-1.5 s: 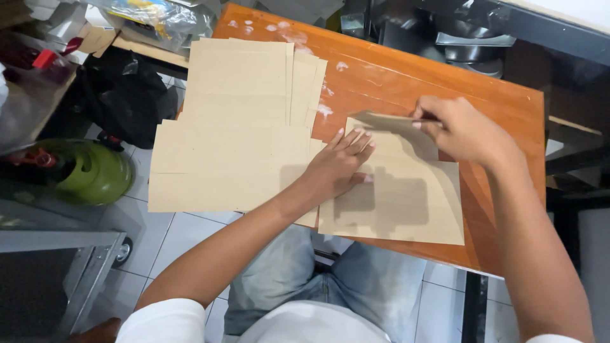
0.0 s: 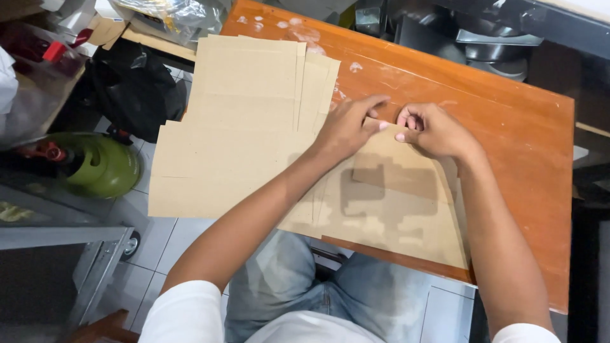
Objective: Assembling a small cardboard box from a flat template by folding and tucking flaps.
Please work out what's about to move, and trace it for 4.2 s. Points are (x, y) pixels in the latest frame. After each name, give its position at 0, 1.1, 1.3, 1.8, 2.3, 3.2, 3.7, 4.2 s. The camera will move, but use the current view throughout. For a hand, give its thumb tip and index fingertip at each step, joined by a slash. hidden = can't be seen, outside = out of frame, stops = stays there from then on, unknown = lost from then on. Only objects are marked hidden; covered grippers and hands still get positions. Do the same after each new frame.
brown cardboard box template: (398, 186) (400, 193) (400, 188) (402, 196) (404, 192) (426, 183) (433, 175) (417, 192)
left hand: (381, 125)/(390, 98) (385, 120)/(382, 127) (385, 116)/(370, 123) (388, 128)/(384, 132) (381, 120)/(379, 124) (406, 101)/(406, 90) (405, 210)/(412, 174) (350, 197)/(356, 188)
right hand: (402, 141)/(402, 131) (424, 144)/(422, 145) (443, 142)/(450, 153) (393, 137)/(397, 140) (448, 142)/(450, 146) (444, 174)/(432, 130) (479, 121)/(470, 130) (452, 239)/(434, 224)

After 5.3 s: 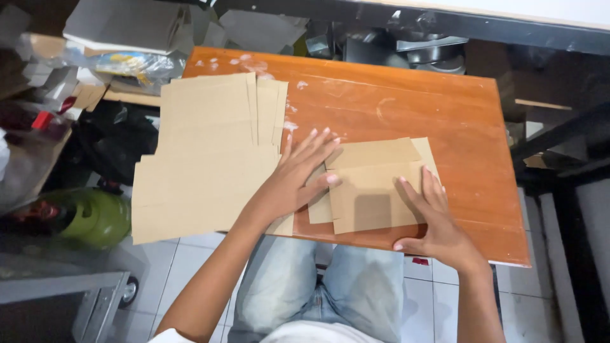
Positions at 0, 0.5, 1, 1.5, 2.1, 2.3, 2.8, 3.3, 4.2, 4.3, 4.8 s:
brown cardboard box template: (374, 186) (363, 180) (358, 152) (355, 141) (355, 145) (361, 144) (364, 134) (365, 131) (356, 128) stops
left hand: (340, 179)/(340, 141) (302, 219)/(303, 185) (306, 218)/(306, 186) (302, 215)/(304, 186) (309, 174)/(297, 153) (316, 179)/(304, 157) (339, 197)/(321, 169) (346, 195)/(343, 165) (358, 207)/(347, 174) (348, 206)/(347, 176) (342, 175)/(340, 140)
right hand: (389, 255)/(400, 182) (474, 167)/(486, 132) (398, 111)/(412, 78) (314, 228)/(321, 181) (352, 203)/(353, 191) (345, 212)/(346, 184) (320, 214)/(327, 176) (404, 204)/(432, 190) (349, 203)/(354, 183) (343, 206)/(346, 184) (335, 216)/(336, 194)

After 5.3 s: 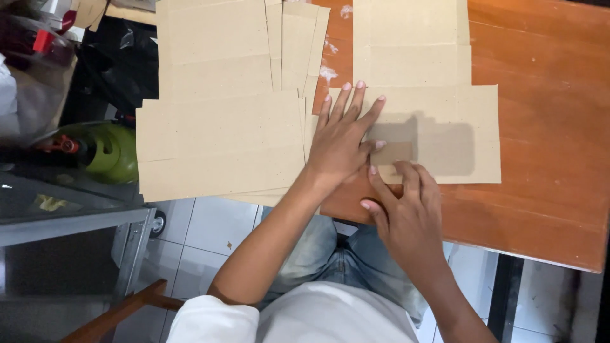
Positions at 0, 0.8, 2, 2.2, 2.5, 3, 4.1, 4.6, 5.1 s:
brown cardboard box template: (413, 93) (412, 90) (400, 88) (388, 94) (393, 95) (402, 130) (413, 102) (411, 98) (408, 95)
left hand: (382, 145)/(383, 100) (379, 137)/(384, 83) (400, 174)/(398, 130) (404, 187)/(412, 142) (428, 191)/(440, 153) (398, 239)/(424, 202) (417, 197)/(437, 147) (385, 172)/(399, 144) (367, 160)/(381, 139)
right hand: (361, 201)/(371, 172) (363, 193)/(369, 162) (441, 166)/(494, 144) (426, 180)/(474, 153) (428, 184)/(475, 163) (401, 234)/(414, 215) (449, 179)/(473, 147) (445, 187)/(481, 159) (426, 184)/(450, 150)

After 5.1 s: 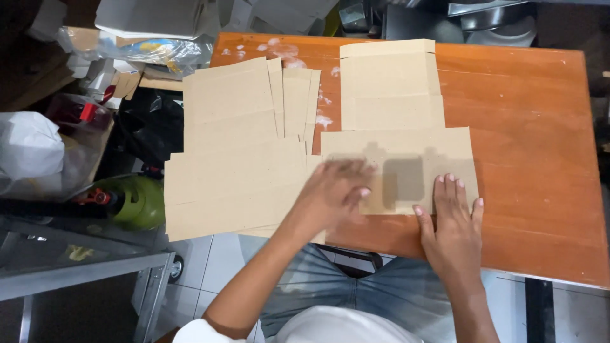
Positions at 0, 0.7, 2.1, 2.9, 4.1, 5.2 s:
brown cardboard box template: (395, 133) (401, 135) (405, 128) (423, 141) (418, 141) (416, 140)
stack of flat cardboard templates: (242, 151) (242, 151) (242, 151) (242, 151) (259, 154) (258, 156)
left hand: (365, 191)/(376, 172) (342, 165)/(334, 135) (361, 161)/(355, 124) (398, 176)/(393, 138) (213, 146)/(196, 129) (382, 148)/(395, 121)
right hand: (421, 209)/(439, 178) (366, 216)/(381, 191) (380, 180)/(377, 139) (385, 181)/(398, 147) (389, 181)/(385, 158) (380, 190)/(375, 170)

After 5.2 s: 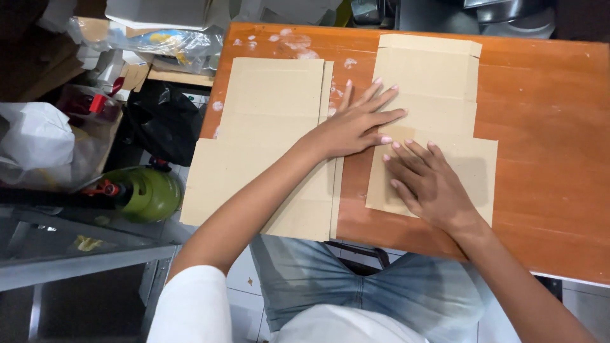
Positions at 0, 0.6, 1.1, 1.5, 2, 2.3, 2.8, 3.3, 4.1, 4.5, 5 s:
brown cardboard box template: (429, 133) (418, 125) (418, 126) (417, 124) (415, 123) (415, 123) (416, 124) (416, 124) (418, 126) (423, 124) (427, 124)
left hand: (393, 141)/(407, 114) (392, 136)/(401, 101) (391, 130)/(401, 92) (386, 125)/(401, 95) (379, 124)/(397, 96) (361, 124)/(386, 90) (383, 169)/(388, 96) (377, 168)/(377, 101) (382, 137)/(390, 89) (359, 115)/(358, 92) (378, 107)/(368, 93)
right hand: (390, 184)/(385, 164) (379, 182)/(382, 162) (374, 175)/(380, 170) (383, 166)/(393, 159) (387, 153)/(394, 150) (389, 152)/(398, 148) (387, 139)/(398, 141) (390, 146)/(397, 136) (385, 162)/(398, 138) (381, 162)/(402, 142) (374, 160)/(385, 109)

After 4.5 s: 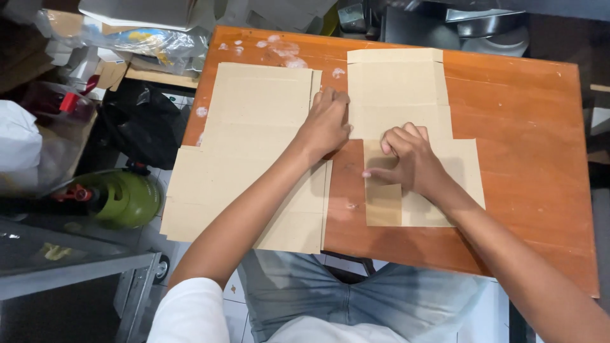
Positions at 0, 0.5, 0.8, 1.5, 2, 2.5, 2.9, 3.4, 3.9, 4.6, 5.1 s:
brown cardboard box template: (408, 139) (412, 139) (409, 139) (408, 138) (409, 139) (405, 139) (407, 139) (408, 140) (407, 142) (406, 149) (411, 161)
left hand: (346, 128)/(346, 105) (365, 121)/(355, 106) (363, 117)/(355, 99) (373, 112)/(377, 96) (372, 112)/(370, 85) (368, 109)/(369, 69) (359, 107)/(366, 72) (352, 102)/(363, 75) (346, 102)/(362, 71) (351, 102)/(359, 77) (342, 95)/(358, 70)
right hand: (367, 175)/(388, 156) (360, 173)/(372, 122) (363, 171)/(371, 128) (364, 172)/(374, 123) (363, 167)/(367, 139) (366, 135)/(374, 122) (369, 123)/(384, 117) (370, 133)/(386, 120) (371, 114)/(383, 112) (369, 110)/(383, 116) (375, 134)/(392, 133)

